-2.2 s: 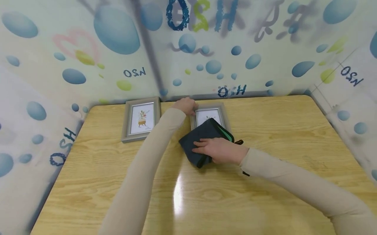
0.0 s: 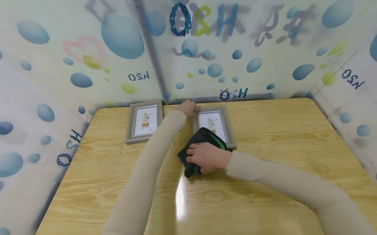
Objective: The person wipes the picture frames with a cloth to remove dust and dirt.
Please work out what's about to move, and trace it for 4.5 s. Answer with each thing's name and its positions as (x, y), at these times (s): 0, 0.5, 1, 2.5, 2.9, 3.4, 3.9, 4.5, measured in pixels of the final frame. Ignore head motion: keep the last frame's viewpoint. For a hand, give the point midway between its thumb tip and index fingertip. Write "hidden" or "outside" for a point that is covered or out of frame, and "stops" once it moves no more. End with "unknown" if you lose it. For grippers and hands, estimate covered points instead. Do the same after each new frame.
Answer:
dark gray and green cloth: (202, 149) (209, 134) (206, 122) (203, 107) (201, 113) (202, 109) (203, 111) (202, 113)
left hand: (196, 112) (183, 123) (198, 149) stops
right hand: (191, 163) (203, 140) (195, 126) (190, 113) (189, 125) (188, 120) (189, 122) (189, 118)

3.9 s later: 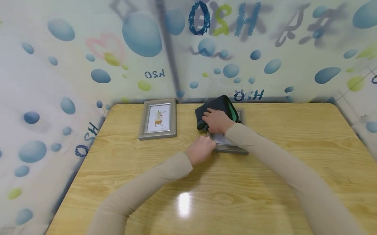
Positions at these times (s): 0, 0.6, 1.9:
dark gray and green cloth: (216, 112) (215, 114) (251, 116)
gray picture frame: (227, 131) (227, 130) (224, 122)
left hand: (207, 148) (208, 148) (206, 141)
right hand: (202, 122) (202, 118) (249, 109)

